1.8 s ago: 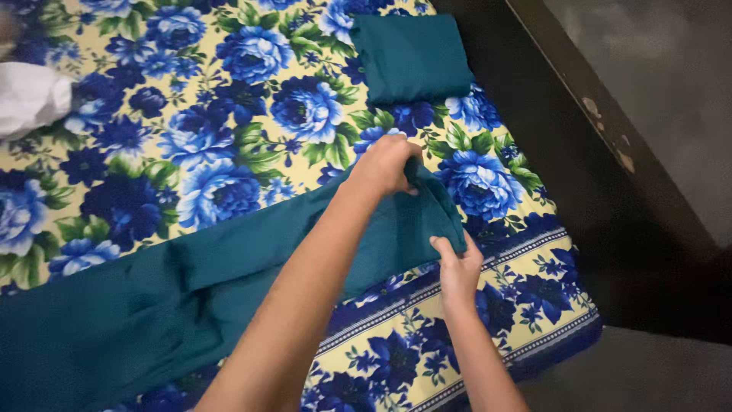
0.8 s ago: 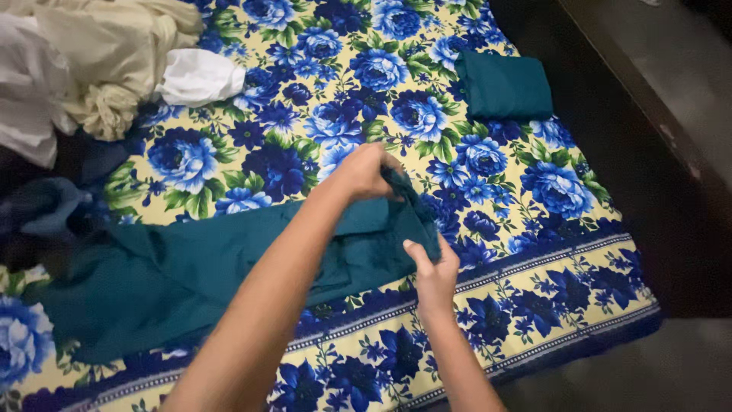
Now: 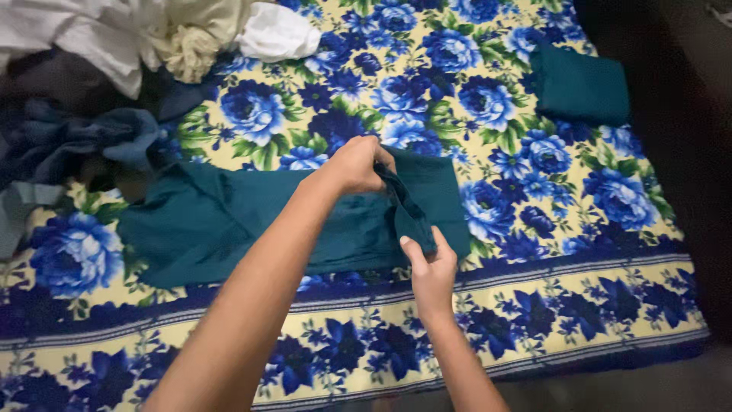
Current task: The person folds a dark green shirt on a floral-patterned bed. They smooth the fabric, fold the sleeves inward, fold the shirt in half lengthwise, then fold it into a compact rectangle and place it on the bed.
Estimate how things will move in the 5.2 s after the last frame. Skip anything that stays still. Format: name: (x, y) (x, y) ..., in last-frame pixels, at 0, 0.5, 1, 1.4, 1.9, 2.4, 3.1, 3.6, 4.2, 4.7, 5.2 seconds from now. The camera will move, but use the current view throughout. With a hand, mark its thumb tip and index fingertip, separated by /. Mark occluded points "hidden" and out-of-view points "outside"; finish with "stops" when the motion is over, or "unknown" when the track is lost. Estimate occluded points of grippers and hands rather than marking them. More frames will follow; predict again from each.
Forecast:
dark green collared shirt: (332, 227) (260, 219) (240, 208) (237, 207) (244, 208) (255, 212) (264, 213) (273, 217) (264, 222) (261, 214) (248, 201)
left hand: (383, 189)/(385, 178) (260, 194)/(265, 178) (193, 189)/(202, 173) (157, 195)/(175, 188) (146, 205)/(164, 200) (174, 209)/(187, 197) (330, 201)/(317, 180) (335, 209)/(326, 185) (316, 210)/(303, 185) (197, 217)/(175, 192) (176, 229)/(150, 236)
right hand: (406, 239)/(408, 234) (271, 238)/(275, 240) (184, 232)/(206, 228) (147, 244)/(167, 234) (139, 262)/(150, 250) (203, 248)/(202, 233) (336, 203)/(343, 178) (341, 212)/(344, 187) (334, 213)/(338, 186) (207, 222)/(214, 190) (119, 195)/(140, 155)

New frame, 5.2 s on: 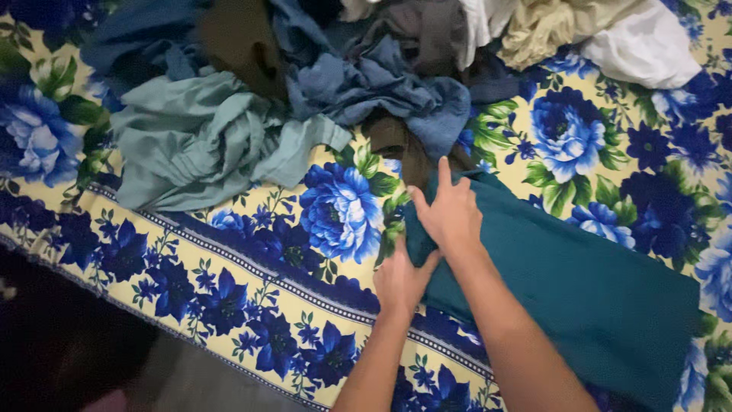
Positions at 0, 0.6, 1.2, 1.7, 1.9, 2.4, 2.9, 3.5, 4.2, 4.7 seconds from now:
dark green collared shirt: (555, 292) (552, 288) (614, 327) (639, 345) (626, 349) (607, 340) (604, 343) (598, 340) (592, 343) (591, 340)
left hand: (440, 255)/(400, 236) (434, 254)/(407, 234) (527, 310)/(513, 280) outside/(699, 397) outside outside/(698, 411) (576, 312)/(554, 284) (582, 311)/(561, 275) (570, 314)/(540, 301) (566, 317)/(555, 301)
right hand: (411, 192)/(448, 158) (407, 203)/(428, 196) (520, 215)/(528, 186) (706, 337)/(705, 302) (704, 363)/(708, 333) (674, 361)/(665, 342) (687, 340)/(670, 329) (684, 344)/(675, 339) (651, 361)/(621, 364) (630, 368)/(610, 359)

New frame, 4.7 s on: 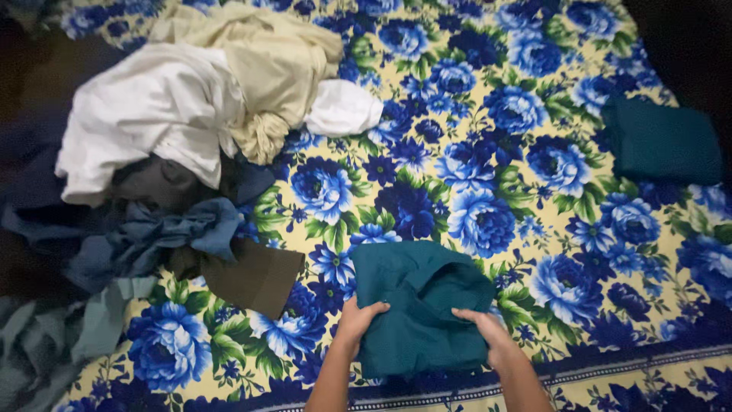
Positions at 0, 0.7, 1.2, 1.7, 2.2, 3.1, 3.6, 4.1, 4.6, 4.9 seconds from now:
dark green collared shirt: (421, 309) (495, 307) (568, 300) (566, 286) (630, 280) (697, 298) (682, 270) (654, 186) (666, 152) (669, 143)
left hand: (386, 307)/(382, 296) (475, 324)/(464, 307) (564, 321)/(542, 300) (561, 297)/(541, 278) (634, 290)/(610, 274) (710, 285)/(684, 285) (671, 250)/(650, 256) (667, 209)/(638, 212) (700, 183)/(680, 197) (653, 211)/(635, 211)
right hand: (455, 312)/(451, 312) (553, 320)/(541, 315) (652, 329)/(631, 323) (644, 314)/(622, 311) outside/(714, 299) outside outside (705, 143)/(695, 133) (704, 104)/(691, 86) (716, 107)/(724, 80)

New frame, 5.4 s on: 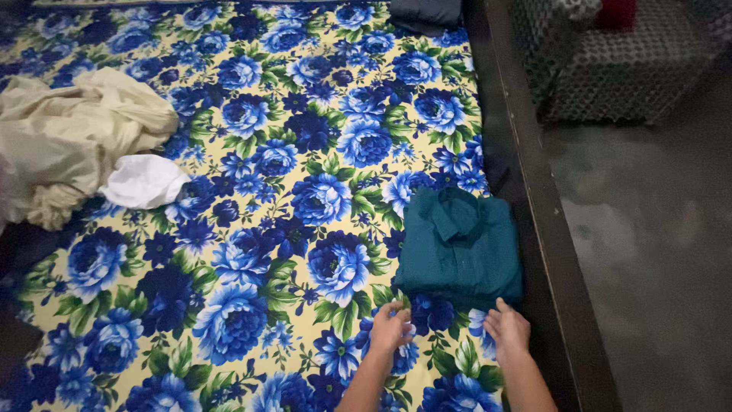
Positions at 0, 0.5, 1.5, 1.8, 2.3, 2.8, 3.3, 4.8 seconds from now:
dark green collared shirt: (460, 247) (464, 246) (460, 250) (460, 265) (425, 325) (388, 357) (397, 393) (633, 405)
left hand: (406, 313)/(402, 305) (419, 275)/(397, 262) (426, 250)/(403, 249) (429, 268)/(429, 270) (388, 339)/(387, 330) (333, 401)/(334, 381) outside outside
right hand: (497, 298)/(495, 303) (506, 283)/(512, 287) (494, 262)/(496, 276) (489, 274)/(483, 286) (463, 342)/(452, 343) (440, 394)/(424, 382) outside outside

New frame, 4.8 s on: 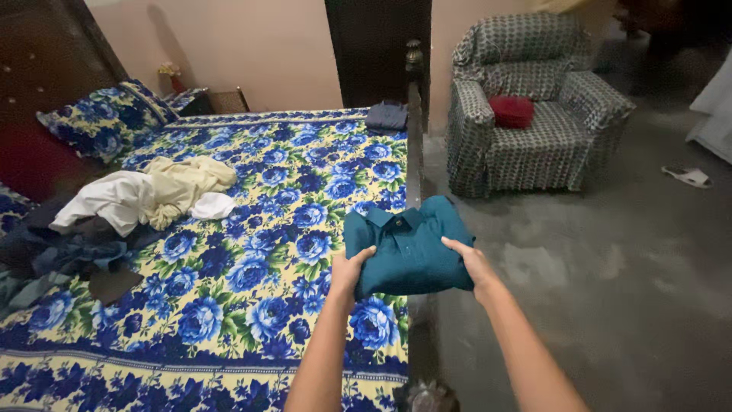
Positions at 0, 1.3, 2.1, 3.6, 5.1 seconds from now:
dark green collared shirt: (408, 250) (470, 168) (436, 119) (395, 101) (414, 123)
left hand: (373, 250)/(371, 249) (446, 168)/(441, 176) (416, 121)/(412, 129) (381, 103)/(378, 110) (394, 123)/(386, 130)
right hand: (446, 239)/(445, 249) (498, 154)/(496, 171) (456, 107)/(455, 121) (410, 89)/(409, 101) (422, 126)/(428, 131)

